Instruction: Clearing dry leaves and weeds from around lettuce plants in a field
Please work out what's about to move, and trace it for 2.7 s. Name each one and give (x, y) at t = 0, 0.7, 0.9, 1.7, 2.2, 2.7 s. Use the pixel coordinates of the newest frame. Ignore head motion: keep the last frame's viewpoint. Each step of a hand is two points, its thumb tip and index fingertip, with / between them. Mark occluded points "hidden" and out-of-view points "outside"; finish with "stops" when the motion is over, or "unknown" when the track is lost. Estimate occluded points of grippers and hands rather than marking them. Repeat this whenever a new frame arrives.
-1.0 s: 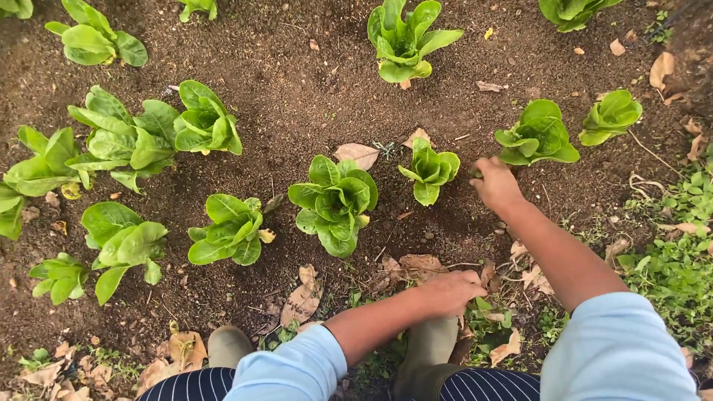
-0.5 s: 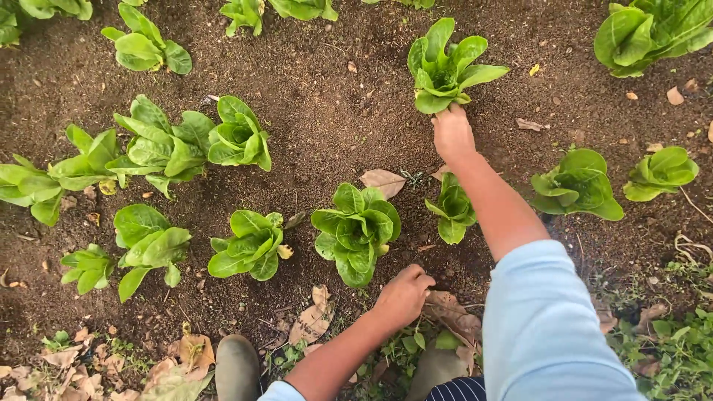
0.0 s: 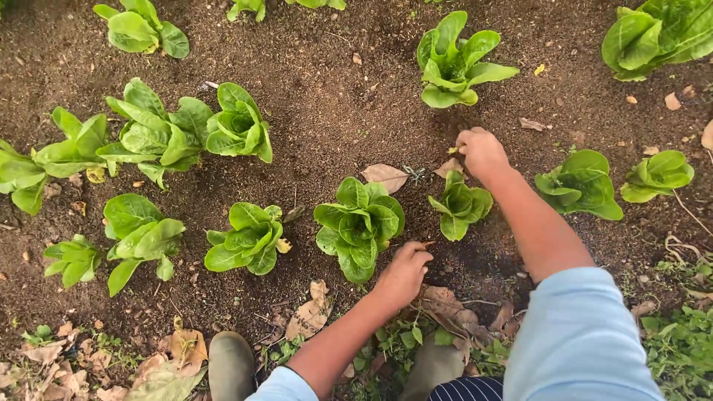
large pale dry leaf: (384, 177) (384, 176) (383, 179) (446, 283) (353, 364) (353, 364)
left hand: (423, 269)/(430, 259) (432, 185)/(436, 182) (425, 199)/(428, 199) (482, 291)/(489, 271) (578, 385)/(595, 384) (367, 189)/(390, 179)
right hand: (459, 150)/(459, 148) (493, 192)/(501, 184) (501, 210)/(498, 203) (578, 249)/(581, 239) (608, 216)/(621, 213) (537, 226)/(530, 225)

